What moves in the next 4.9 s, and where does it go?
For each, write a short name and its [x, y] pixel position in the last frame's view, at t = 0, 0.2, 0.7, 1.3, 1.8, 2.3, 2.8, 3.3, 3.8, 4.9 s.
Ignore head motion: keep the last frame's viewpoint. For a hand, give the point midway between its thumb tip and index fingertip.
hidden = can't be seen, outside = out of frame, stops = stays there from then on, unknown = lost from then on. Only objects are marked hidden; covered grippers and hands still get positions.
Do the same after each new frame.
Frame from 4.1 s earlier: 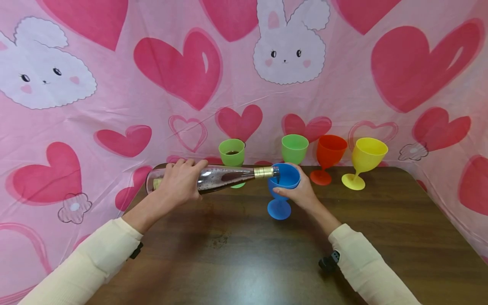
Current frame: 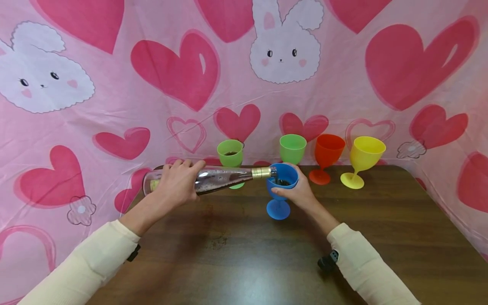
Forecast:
clear wine bottle with gold neck: [205, 180] [205, 180] [206, 182] [219, 192] [225, 190] [218, 189] stops
blue plastic goblet: [281, 190] [281, 190] [281, 190] [281, 190] [278, 185] [267, 173] [264, 165] [262, 161] stops
left hand: [200, 184] [200, 183] [201, 185] [215, 196] [221, 198] [218, 198] [221, 198] stops
right hand: [279, 176] [278, 176] [279, 176] [278, 177] [276, 172] [267, 160] [264, 150] [263, 148] [280, 163] [294, 141]

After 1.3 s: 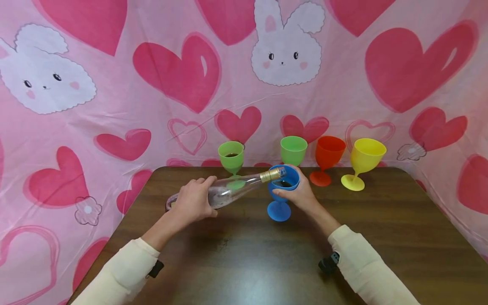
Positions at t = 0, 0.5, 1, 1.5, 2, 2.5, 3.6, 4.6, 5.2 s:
blue plastic goblet: [282, 191] [279, 187] [268, 175] [265, 166] [263, 163] stops
green plastic goblet: [293, 157] [293, 157] [293, 157] [293, 157] [293, 157] [293, 157] [290, 158] [294, 170] [293, 181]
left hand: [216, 198] [222, 200] [220, 200] [223, 200] [222, 198] [226, 198] [224, 200] [227, 202] [228, 202]
right hand: [279, 178] [277, 174] [268, 162] [265, 152] [264, 150] [281, 165] [295, 143] [294, 156] [293, 168]

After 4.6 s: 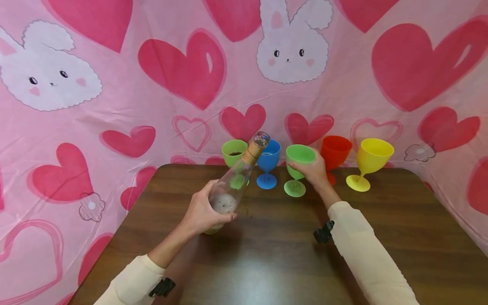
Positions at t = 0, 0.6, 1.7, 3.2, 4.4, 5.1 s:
clear wine bottle with gold neck: [228, 191] [230, 191] [229, 196] [220, 190] [218, 185] [217, 184]
green plastic goblet: [298, 169] [297, 180] [295, 194] stops
left hand: [230, 200] [231, 200] [225, 202] [217, 194] [215, 188] [214, 187]
right hand: [299, 155] [297, 167] [293, 183] stops

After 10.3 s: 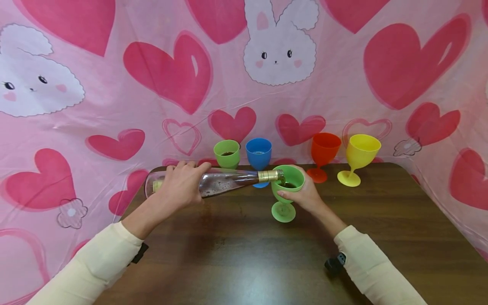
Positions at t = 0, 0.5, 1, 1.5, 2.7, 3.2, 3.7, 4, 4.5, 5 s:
clear wine bottle with gold neck: [208, 182] [208, 183] [211, 186] [227, 189] [231, 185] [229, 186] [233, 187] [233, 188] [228, 189] [227, 190]
green plastic goblet: [287, 191] [287, 191] [286, 191] [286, 190] [283, 160] [284, 157] stops
left hand: [205, 186] [204, 186] [206, 191] [223, 195] [235, 198] [232, 200] [236, 200] [235, 201] [231, 203] [230, 203]
right hand: [283, 180] [283, 180] [283, 180] [285, 180] [285, 147] [288, 144] [307, 147] [333, 148] [329, 141] [323, 147]

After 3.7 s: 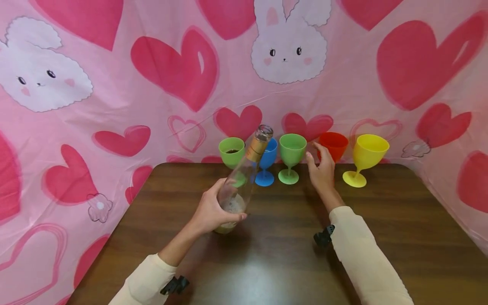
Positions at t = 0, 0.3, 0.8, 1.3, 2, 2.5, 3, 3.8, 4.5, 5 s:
clear wine bottle with gold neck: [239, 186] [238, 187] [234, 188] [233, 189] [234, 187] [230, 184] [221, 186] [215, 182] [212, 179] [210, 177]
red plastic goblet: [334, 151] [334, 151] [328, 156] [325, 163] [303, 178] [292, 187] [289, 192] stops
left hand: [242, 199] [241, 201] [237, 202] [235, 203] [234, 195] [226, 191] [218, 189] [210, 185] [206, 179] [205, 178]
right hand: [313, 147] [340, 148] [337, 141] [330, 147] [303, 167] [290, 176] [286, 180] unknown

